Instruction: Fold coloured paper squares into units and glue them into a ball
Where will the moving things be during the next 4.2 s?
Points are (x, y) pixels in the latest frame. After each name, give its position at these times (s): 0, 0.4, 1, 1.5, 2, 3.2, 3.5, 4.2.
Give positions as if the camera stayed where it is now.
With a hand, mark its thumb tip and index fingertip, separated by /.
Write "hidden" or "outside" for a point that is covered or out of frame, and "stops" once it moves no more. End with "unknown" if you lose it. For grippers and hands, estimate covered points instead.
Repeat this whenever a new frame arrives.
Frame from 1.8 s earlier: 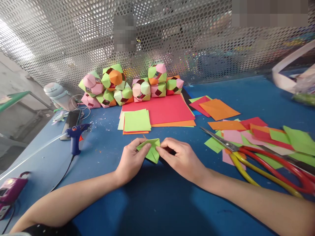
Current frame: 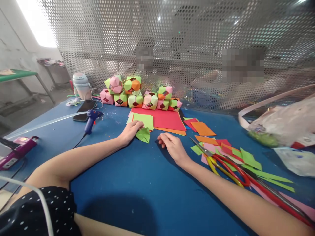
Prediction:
folded green paper unit: (143, 135) (144, 136) (144, 138) (145, 138) (144, 137) (126, 131) (121, 130) (121, 130)
small paper stack with green top: (144, 121) (144, 121) (144, 121) (144, 121) (144, 121) (148, 122) (147, 123) (153, 120)
left hand: (143, 123)/(145, 127) (143, 138)/(148, 128) (151, 128)/(148, 126) (150, 126)/(148, 126) (143, 133)/(149, 129) (140, 125)/(134, 129) (139, 122)/(135, 126) (135, 129)/(135, 124)
right hand: (161, 133)/(158, 140) (161, 135)/(159, 142) (160, 136)/(159, 142) (160, 136)/(158, 142) (159, 137)/(157, 144) (152, 131)/(152, 130) (152, 131)/(153, 131) (148, 125)/(149, 128)

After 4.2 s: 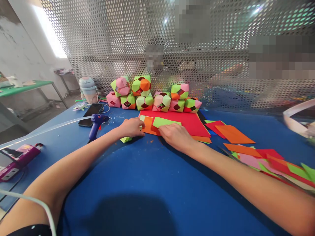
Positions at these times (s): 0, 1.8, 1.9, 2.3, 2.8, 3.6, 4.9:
small paper stack with green top: (166, 123) (181, 126) stops
orange paper square: (149, 125) (154, 125) (155, 124) (174, 139) (185, 155) (186, 154) (178, 160)
left hand: (144, 135)/(145, 129) (146, 120)/(149, 114) unknown
right hand: (161, 130)/(162, 134) (161, 124)/(164, 132) (164, 122)/(164, 129) (175, 128)/(174, 126) (199, 123)/(191, 129) (192, 135)/(200, 147) (190, 157)/(184, 158)

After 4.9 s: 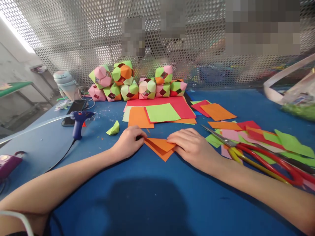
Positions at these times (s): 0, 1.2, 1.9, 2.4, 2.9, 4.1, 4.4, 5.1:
orange paper square: (162, 147) (162, 150) (162, 150) (163, 150) (163, 150) (165, 150) (165, 149) (165, 139)
left hand: (142, 138)/(147, 140) (141, 139)/(148, 142) (141, 135)/(149, 135) (167, 173)/(160, 152) (163, 157)/(154, 152) (162, 158)/(152, 150) (163, 157)/(153, 149) (158, 139)/(158, 144)
right hand: (173, 142)/(168, 143) (174, 154)/(169, 156) (176, 156)/(173, 161) (176, 159)/(172, 160) (182, 158)/(175, 161) (201, 155)/(199, 158) (186, 148)/(180, 147) (174, 137)/(172, 121)

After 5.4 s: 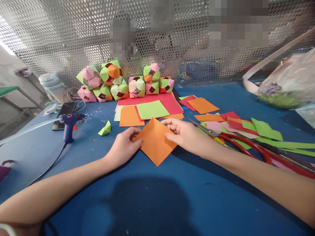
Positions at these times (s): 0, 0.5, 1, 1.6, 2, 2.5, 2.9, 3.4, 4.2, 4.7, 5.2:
orange paper square: (156, 141) (152, 150) (156, 154) (156, 152) (158, 152) (158, 152) (158, 152) (159, 152) (162, 148) (159, 153) (161, 150)
left hand: (145, 139)/(145, 138) (136, 138)/(142, 138) (138, 140)/(141, 140) (139, 143)/(143, 144) (141, 143)/(145, 144) (140, 143)/(145, 144) (140, 144)/(145, 144) (140, 144)/(144, 144) (173, 185)/(169, 152) (163, 183)/(153, 146) (168, 180)/(162, 166)
right hand: (163, 135)/(158, 126) (162, 142)/(156, 142) (168, 150)/(148, 145) (168, 151)/(158, 151) (170, 158)/(162, 160) (171, 159)/(165, 162) (171, 160)/(166, 164) (171, 161)/(166, 165) (173, 168)/(169, 169) (174, 168)/(168, 170) (173, 170)/(173, 172)

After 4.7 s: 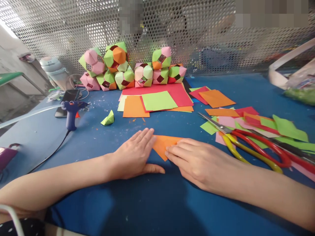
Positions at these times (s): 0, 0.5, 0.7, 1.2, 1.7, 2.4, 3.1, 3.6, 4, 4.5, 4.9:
orange paper square: (162, 145) (164, 142) (162, 142) (164, 143) (164, 143) (164, 145) (164, 138) (164, 141) (162, 138) (162, 145) (162, 148)
left hand: (164, 175)/(156, 138) (170, 173)/(164, 158) (169, 171)/(160, 160) (171, 175)/(159, 157) (174, 177)/(159, 156) (167, 172)/(146, 143) (152, 133)/(145, 140) (151, 131)/(151, 130) (144, 132)/(149, 126) (142, 136)/(157, 136) (145, 137)/(155, 138)
right hand: (177, 161)/(170, 163) (175, 163)/(175, 165) (173, 157)/(165, 154) (170, 156)/(172, 139) (164, 159)/(168, 134) (164, 161)/(174, 133) (175, 129)/(171, 124) (173, 132)/(169, 114) (173, 137)/(166, 116) (175, 141)/(160, 125) (180, 140)/(162, 133)

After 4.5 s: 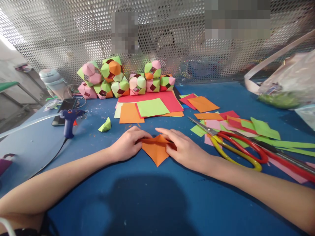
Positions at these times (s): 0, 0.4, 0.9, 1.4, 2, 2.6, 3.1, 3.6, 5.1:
orange paper square: (157, 149) (158, 152) (158, 148) (154, 139) (156, 143) (159, 150) (161, 155) (157, 153) (157, 154)
left hand: (139, 141)/(152, 140) (141, 142)/(150, 142) (142, 137)/(148, 132) (152, 138)/(153, 126) (151, 142)/(151, 131) (151, 140)/(156, 134) (158, 144)/(159, 150) (155, 143)/(153, 148) (154, 147)/(154, 145)
right hand: (170, 144)/(154, 130) (173, 143)/(157, 138) (169, 139)/(162, 136) (163, 136)/(160, 135) (162, 135)/(160, 133) (162, 136)/(164, 134) (161, 139)/(161, 142) (162, 146)/(164, 146) (160, 143)/(162, 146)

